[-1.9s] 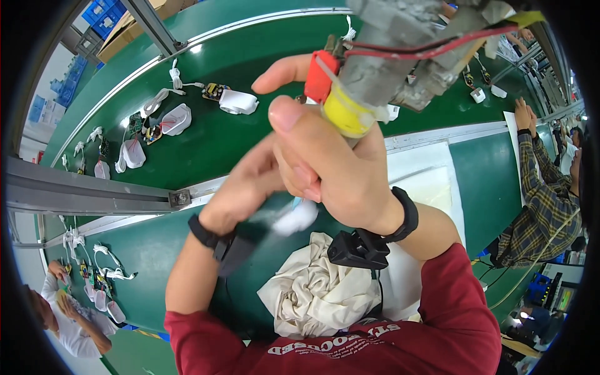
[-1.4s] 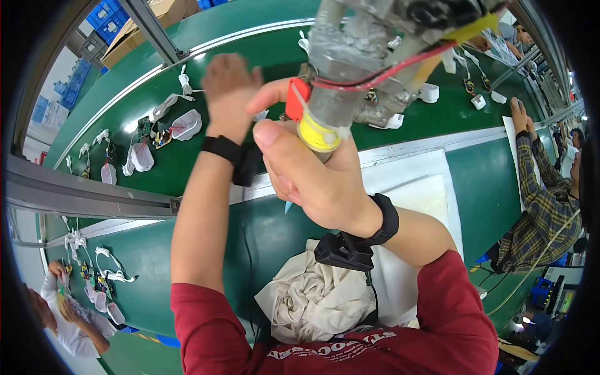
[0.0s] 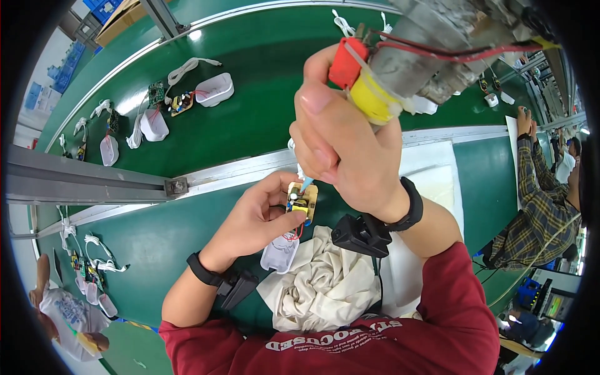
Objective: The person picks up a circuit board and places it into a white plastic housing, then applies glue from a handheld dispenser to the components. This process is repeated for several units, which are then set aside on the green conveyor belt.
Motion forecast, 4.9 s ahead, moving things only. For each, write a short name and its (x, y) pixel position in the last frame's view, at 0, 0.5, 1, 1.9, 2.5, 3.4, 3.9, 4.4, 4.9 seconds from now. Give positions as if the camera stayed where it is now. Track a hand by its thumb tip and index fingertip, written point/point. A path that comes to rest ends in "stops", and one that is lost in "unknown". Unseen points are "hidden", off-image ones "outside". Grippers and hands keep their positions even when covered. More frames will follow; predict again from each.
glue dispenser with red trigger: (384, 82) (366, 94) (342, 104) (286, 78) (266, 92) (224, 77) (194, 68) (175, 89) (154, 104)
circuit board with white housing and cable: (292, 225) (282, 229) (273, 235) (244, 235) (261, 49) hidden hidden hidden hidden
circuit board with white housing and cable: (197, 97) (197, 97) (197, 97) (197, 97) (197, 97) (196, 97) (202, 248) (201, 245) (187, 244)
left hand: (304, 214)/(306, 182) (299, 216)/(304, 185) (289, 220)/(296, 192) (263, 225)/(270, 191) (268, 74)/(260, 57) (204, 90)/(188, 72) (219, 226)/(230, 200) (222, 237)/(232, 200) (210, 235)/(220, 197)
right hand: (310, 85)/(307, 86) (285, 108)/(296, 107) (260, 121)/(275, 119) (204, 104)/(202, 94) (170, 118)/(176, 100) unknown

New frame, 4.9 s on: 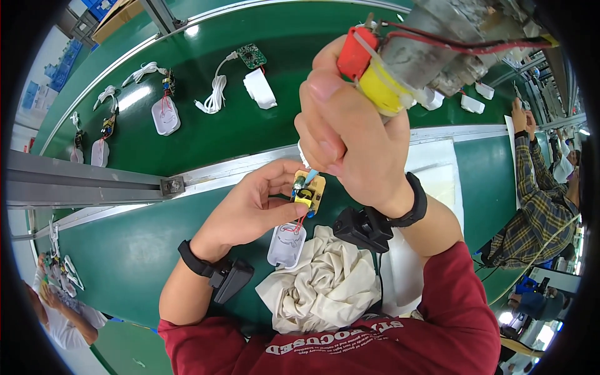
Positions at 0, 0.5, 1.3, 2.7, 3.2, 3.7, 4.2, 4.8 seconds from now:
glue dispenser with red trigger: (396, 75) (379, 66) (367, 61) (240, 48) (214, 60) (190, 85) (157, 94) (104, 107)
circuit board with white housing and cable: (299, 216) (286, 220) (298, 36) (294, 39) stops
circuit board with white housing and cable: (256, 72) (256, 72) hidden (192, 219) (198, 239) (183, 239) (170, 243) (140, 250)
left hand: (308, 209)/(314, 173) (298, 213)/(306, 178) (314, 53)/(298, 39) (213, 191)/(217, 174) (233, 227)/(242, 201) (219, 229)/(230, 199) (206, 233)/(218, 202) (180, 215)/(190, 184)
right hand: (318, 76)/(320, 82) (299, 70)/(297, 79) (260, 70)/(236, 58) (145, 95)/(154, 91) (145, 96)/(158, 96) (137, 118)/(154, 120) (114, 133)/(133, 144) (67, 150)/(72, 133)

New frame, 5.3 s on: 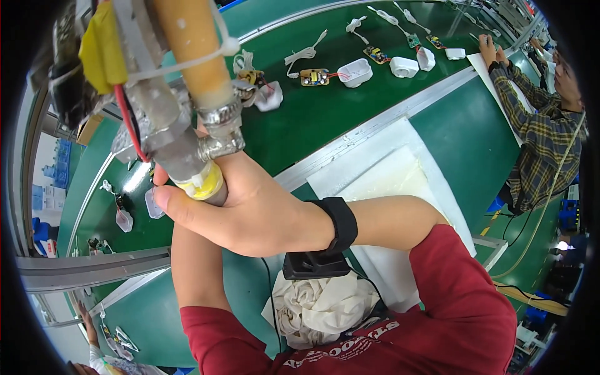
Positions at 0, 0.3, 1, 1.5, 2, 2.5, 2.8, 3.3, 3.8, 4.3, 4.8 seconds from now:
glue dispenser with red trigger: (186, 157) (158, 164) (159, 172) (144, 181) (125, 193) (111, 231) (114, 230) (101, 229) (114, 194) (115, 222) (113, 225)
circuit board with white housing and cable: (258, 88) (278, 79) stops
circuit board with white housing and cable: (220, 140) (220, 140) (220, 140) (220, 140) (220, 140) (220, 140) (235, 113) (216, 200) (210, 285) (210, 275) (210, 275)
left hand: (244, 85)/(230, 74) (227, 238)/(214, 218) (276, 315)/(270, 308) (276, 320)/(272, 317) (263, 324)/(264, 317) (205, 112)/(205, 125) (242, 94)/(230, 91) (156, 180)/(173, 164) (213, 264)/(214, 240) (216, 267)/(208, 238) (210, 267)/(205, 239)
right hand: (163, 202)/(158, 187) (146, 202)/(144, 183) (137, 214)/(139, 205) (129, 225)/(130, 216) (119, 237)/(117, 221) (105, 269)/(91, 238) (110, 267)/(94, 237) (94, 269)/(87, 242) (98, 227)/(108, 222) (113, 236)/(122, 231) unknown

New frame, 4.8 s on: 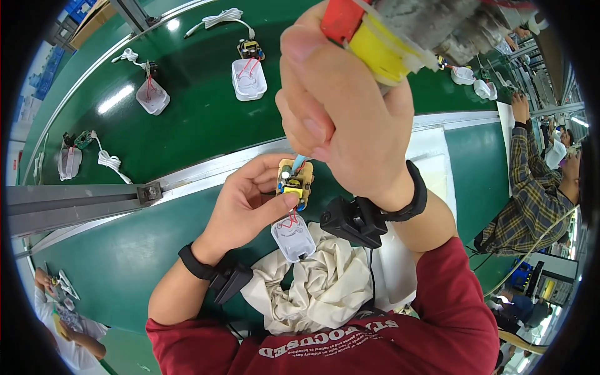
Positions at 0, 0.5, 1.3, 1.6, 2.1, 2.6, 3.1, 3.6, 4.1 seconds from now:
glue dispenser with red trigger: (398, 33) (372, 32) (299, 27) (250, 28) (211, 35) (183, 69) (149, 91) (109, 114) (95, 128)
circuit board with white housing and cable: (294, 208) (284, 211) (324, 108) (337, 76) stops
circuit board with white housing and cable: (249, 65) (249, 65) (215, 81) (203, 87) (206, 220) (213, 232) (200, 237) (190, 241) (176, 236)
left hand: (296, 198)/(299, 160) (286, 202)/(290, 164) (295, 45)/(304, 44) (234, 51)/(249, 53) (210, 191)/(221, 173) (230, 222)/(231, 185) (218, 224)/(221, 186) (207, 229)/(212, 192) (186, 215)/(201, 185)

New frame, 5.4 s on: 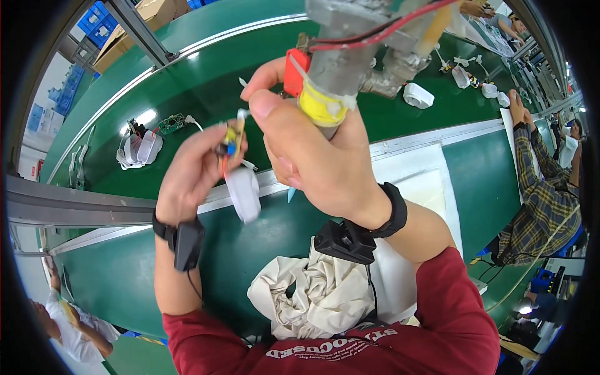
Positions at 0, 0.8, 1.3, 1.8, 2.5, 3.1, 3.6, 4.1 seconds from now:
glue dispenser with red trigger: (331, 84) (324, 91) (314, 94) (287, 98) (244, 105) (216, 115) (189, 119) (178, 130)
circuit board with white housing and cable: (236, 167) (277, 234) (270, 238) (262, 241) (239, 113) hidden hidden hidden
circuit board with white housing and cable: (159, 134) (159, 134) (159, 134) (159, 134) (159, 134) (175, 126) (171, 223) (204, 258)
left hand: (222, 126)/(238, 124) (291, 220)/(293, 192) (286, 222)/(288, 194) (278, 226)/(281, 197) (279, 95)/(284, 82) (194, 123)/(190, 104) (179, 192)/(188, 181) (230, 247)/(238, 220)
right hand: (259, 99)/(248, 99) (256, 105)/(261, 116) (249, 110)/(255, 123) (236, 121)/(238, 118) (177, 141)/(178, 140) (157, 141)/(158, 137) (142, 151)/(147, 151) (140, 150)/(148, 150)

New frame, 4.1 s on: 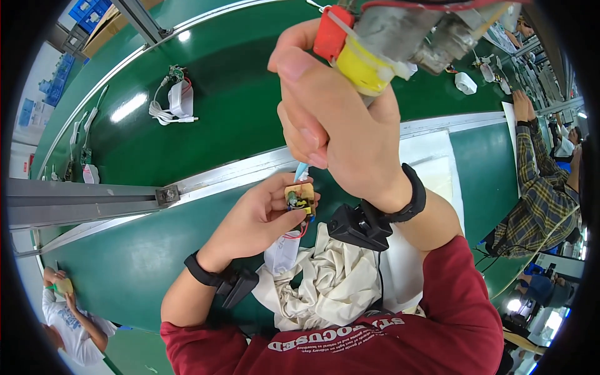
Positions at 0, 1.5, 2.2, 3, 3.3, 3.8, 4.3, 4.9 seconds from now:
glue dispenser with red trigger: (375, 49) (296, 81) (268, 63) (176, 94) (142, 113) (133, 109) (134, 125) (113, 144)
circuit board with white housing and cable: (292, 225) (233, 236) (203, 179) hidden hidden hidden hidden hidden
circuit board with white housing and cable: (179, 86) (179, 86) (179, 86) (189, 85) (153, 74) (195, 221) (202, 240) (191, 244)
left hand: (303, 213)/(311, 183) (270, 214)/(282, 182) (243, 120)/(254, 90) (194, 60)/(194, 60) (128, 76)/(140, 74) (175, 202)/(185, 185) (206, 232)/(204, 197) (195, 237)/(195, 202)
right hand: (293, 56)/(281, 66) (216, 107)/(212, 102) (178, 90)/(175, 95) (120, 125)/(127, 125) (103, 146)/(112, 146) (94, 145)/(107, 151) (105, 148)/(119, 149) (97, 160)/(108, 163)

